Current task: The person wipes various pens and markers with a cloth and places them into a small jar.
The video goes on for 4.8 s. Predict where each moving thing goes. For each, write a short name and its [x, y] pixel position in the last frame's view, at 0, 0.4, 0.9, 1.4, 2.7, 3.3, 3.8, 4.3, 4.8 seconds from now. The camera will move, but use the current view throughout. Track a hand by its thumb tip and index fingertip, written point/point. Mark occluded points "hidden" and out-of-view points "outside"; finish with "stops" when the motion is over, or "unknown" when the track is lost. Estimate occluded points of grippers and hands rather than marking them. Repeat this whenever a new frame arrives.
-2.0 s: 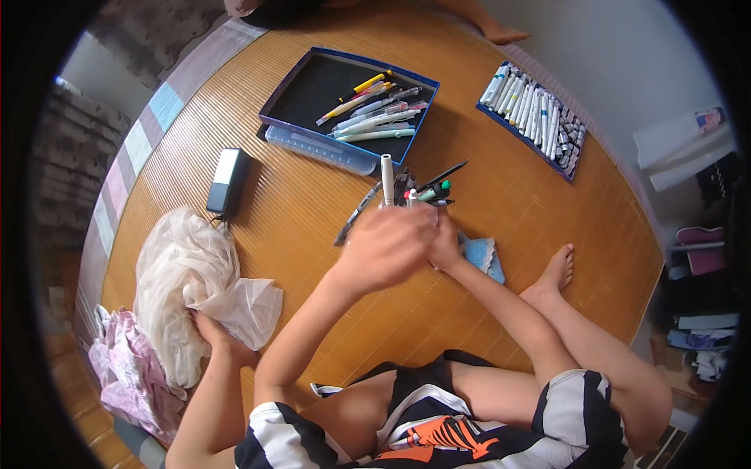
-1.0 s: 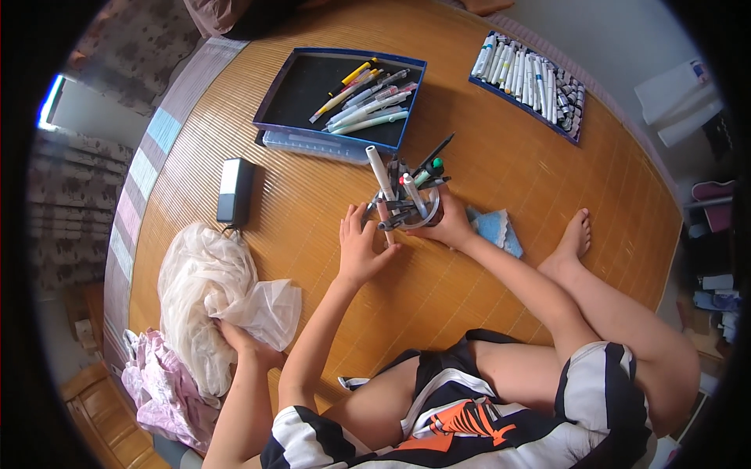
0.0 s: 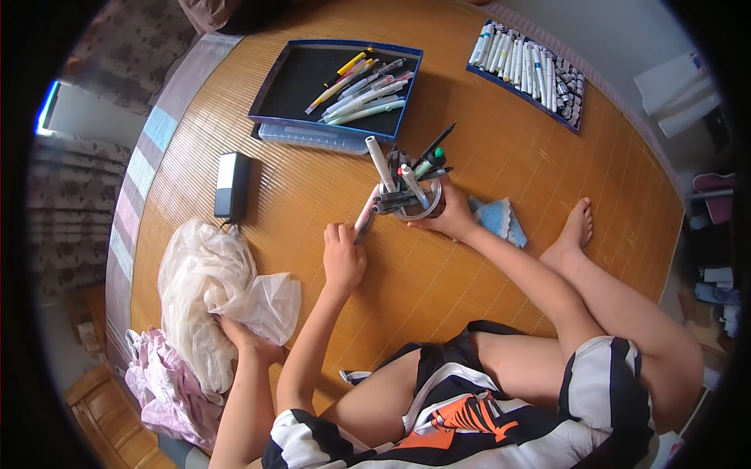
clear round pen jar: [418, 198] [418, 197] [419, 196] [415, 195] hidden [395, 211] [393, 216] [399, 217] [428, 202]
pink pen: [366, 211] [351, 185] [375, 184] [373, 178] hidden hidden hidden hidden hidden
thick white marker: [380, 164] [380, 164] [380, 164] [380, 164] [369, 158] [418, 159] [423, 164] [430, 152] [440, 165]
blue and white cloth: [499, 220] [499, 220] [499, 220] [499, 220] [499, 220] [499, 220] [499, 220] [505, 221] [474, 157]
left hand: [352, 245]/[351, 227] [347, 213]/[344, 203] [374, 208]/[367, 192] [371, 204]/[365, 196] [405, 208]/[416, 194] [402, 234]/[378, 172] [400, 232]/[383, 177] [400, 222]/[389, 175] [431, 222]/[403, 158]
right hand: [411, 224]/[428, 171] [410, 224]/[426, 172] [412, 223]/[427, 172] [410, 223]/[428, 170] [402, 224]/[413, 174] [400, 238]/[408, 182] [424, 228]/[416, 193] [460, 164]/[455, 150] [484, 141]/[481, 129]

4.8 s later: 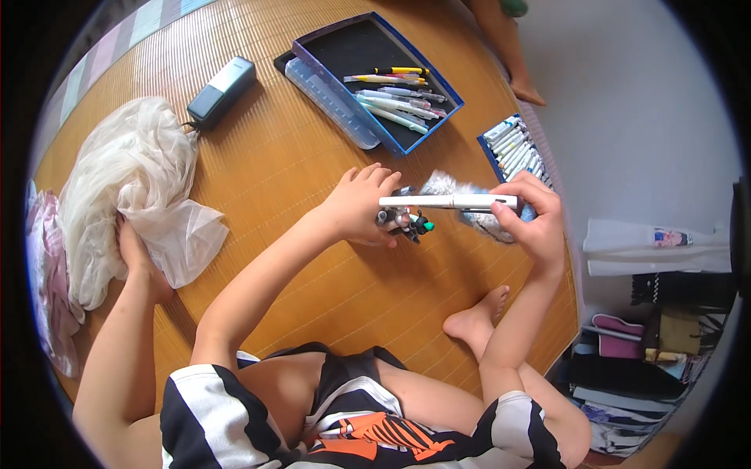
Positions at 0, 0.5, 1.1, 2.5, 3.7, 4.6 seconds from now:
clear round pen jar: [397, 223] [393, 225] [393, 228] [382, 241] [375, 244] [381, 233]
thick white marker: [448, 202] [394, 194] [396, 184] [385, 207] stops
blue and white cloth: [475, 211] [434, 235] [432, 230] [424, 256] [397, 261] [477, 252]
left hand: [388, 240]/[399, 174] [387, 237]/[379, 170] [393, 232]/[396, 168] [392, 243]/[399, 170] [370, 259]/[379, 164] [485, 250]/[491, 219]
right hand: [496, 205]/[497, 195] [402, 198]/[402, 185] [401, 191]/[412, 156] [403, 221]/[398, 213] [431, 222]/[439, 210] [555, 200]/[535, 186]

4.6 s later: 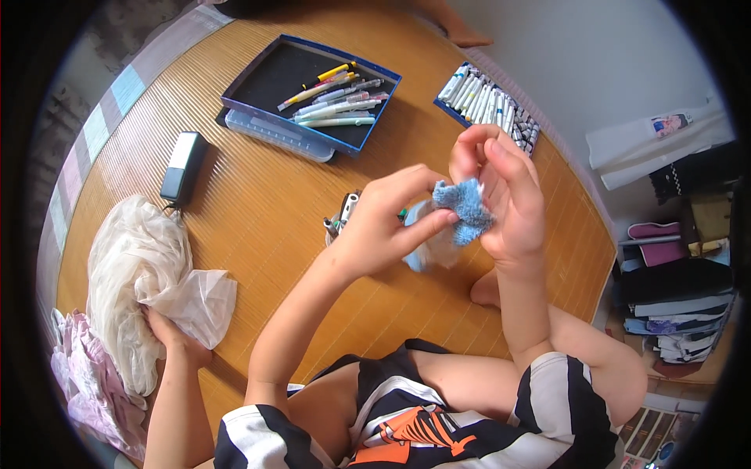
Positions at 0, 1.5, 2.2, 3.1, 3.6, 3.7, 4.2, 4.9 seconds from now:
blue and white cloth: [447, 223] [365, 232] [400, 256] [323, 220] [368, 154] [421, 131] [435, 197] [385, 198]
yellow and black pen: [332, 73] [332, 73] [332, 73] [296, 40] [281, 35] [337, 61] [420, 109] [385, 77]
left hand: [453, 218]/[447, 185] [351, 186]/[329, 173] [327, 93]/[329, 96] [316, 62]/[310, 63] [294, 93]/[269, 79] [319, 128]/[300, 108] [386, 165]/[376, 141] [329, 131]/[372, 127]
right hand: [497, 138]/[472, 133] [358, 188]/[347, 186] [486, 364]/[480, 378] [336, 158]/[321, 163] [389, 83]/[384, 65] [432, 59]/[440, 41] [455, 99]/[464, 78] [375, 144]/[363, 122]

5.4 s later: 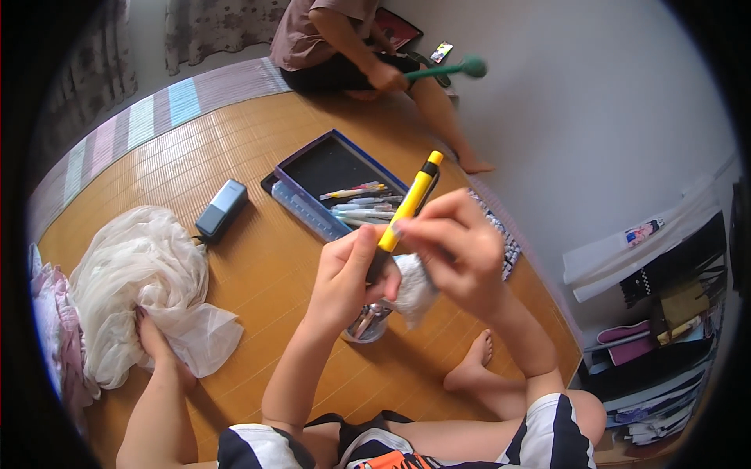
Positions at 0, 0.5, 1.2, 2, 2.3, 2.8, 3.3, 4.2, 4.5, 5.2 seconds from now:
blue and white cloth: [411, 288] [427, 271] [460, 272] [453, 293] [463, 288] [436, 308] [421, 327] [399, 308] [402, 313] [395, 303]
yellow and black pen: [406, 211] [407, 215] [440, 245] [441, 242] [442, 256] [438, 234] [391, 204] [370, 217] stops
left hand: [364, 220]/[404, 232] [373, 225]/[413, 238] [408, 245]/[441, 270] [406, 254]/[433, 262] [410, 266]/[436, 274] [403, 258]/[429, 264] [376, 231]/[399, 229] [359, 228]/[383, 216] [360, 229]/[383, 203] [368, 229]/[371, 190]
right hand: [416, 237]/[406, 222] [444, 229]/[444, 212] [471, 231]/[481, 216] [463, 234]/[474, 224] [491, 228]/[499, 218] [440, 257]/[451, 243] [390, 282]/[392, 269] [405, 279]/[410, 267] [420, 288]/[422, 278] [415, 293]/[426, 264]

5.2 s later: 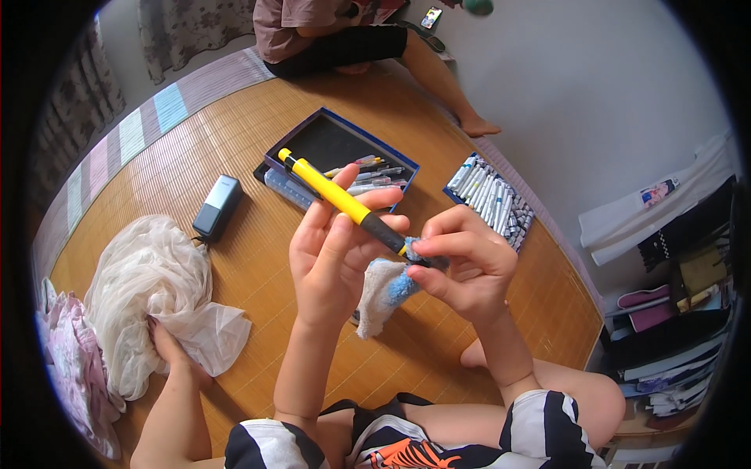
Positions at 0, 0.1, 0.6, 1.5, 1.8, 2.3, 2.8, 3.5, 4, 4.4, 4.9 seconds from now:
blue and white cloth: [385, 292] [389, 292] [386, 291] [388, 297] [395, 291] [390, 294] [386, 286] [414, 280] [397, 280] [442, 318] [425, 314]
yellow and black pen: [345, 203] [345, 202] [337, 210] [343, 223] [350, 219] [349, 220] [340, 214] [369, 226] [322, 211] [390, 271] [404, 307]
left hand: [344, 212]/[349, 167] [355, 219]/[354, 167] [382, 248]/[365, 182] [382, 246]/[356, 211] [385, 248]/[363, 210] [378, 246]/[354, 214] [371, 237]/[354, 207] [385, 229]/[373, 212] [332, 212]/[336, 202] [412, 295]/[409, 284] [405, 336]/[402, 324]
right hand: [408, 279]/[417, 245] [412, 273]/[422, 248] [419, 264]/[424, 242] [417, 256]/[418, 231] [424, 252]/[427, 232] [414, 253]/[415, 229] [404, 251]/[414, 236] [423, 239]/[441, 230] [428, 242]/[439, 227] [450, 302]/[418, 236] [414, 307]/[395, 283]

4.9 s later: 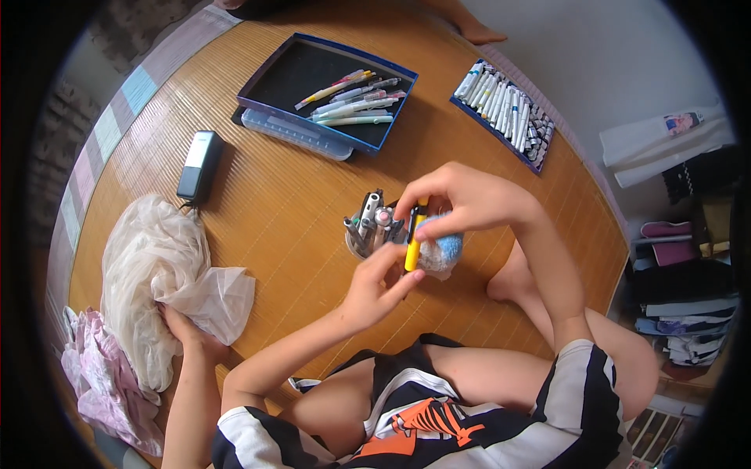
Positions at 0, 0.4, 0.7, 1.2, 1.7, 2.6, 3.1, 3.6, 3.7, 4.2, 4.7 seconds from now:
blue and white cloth: [439, 247] [405, 260] [417, 268] [408, 280] [400, 263] [390, 230] [376, 222] [401, 157] [413, 131] [466, 146] [477, 204]
yellow and black pen: [414, 240] [366, 240] [377, 242] [371, 239] [365, 236] stops
white pen with clip: hidden hidden hidden hidden [346, 111] [346, 111] [352, 109] [363, 69] [376, 63] [447, 55] [418, 72]
shallow blue box: [327, 93] [327, 93] [327, 93] [327, 93] [327, 93] [305, 105] [306, 94] stops
left hand: [419, 273]/[415, 258] [354, 239]/[352, 230] [350, 240]/[346, 222] [360, 233]/[352, 204] [374, 224]/[360, 201] [346, 159]/[340, 158] [339, 128]/[331, 122] [343, 115]/[341, 119] [357, 120]/[358, 119] [388, 138]/[401, 90] [371, 153]/[359, 79]
right hand: [425, 239]/[400, 212] [384, 246]/[380, 232] [393, 236]/[390, 232] [377, 245]/[375, 236] [389, 224]/[395, 200] [426, 139]/[410, 144] [387, 151]/[367, 160] [423, 80]/[418, 78] [426, 64]/[426, 63] [459, 74]/[481, 65] [466, 84]/[495, 73]

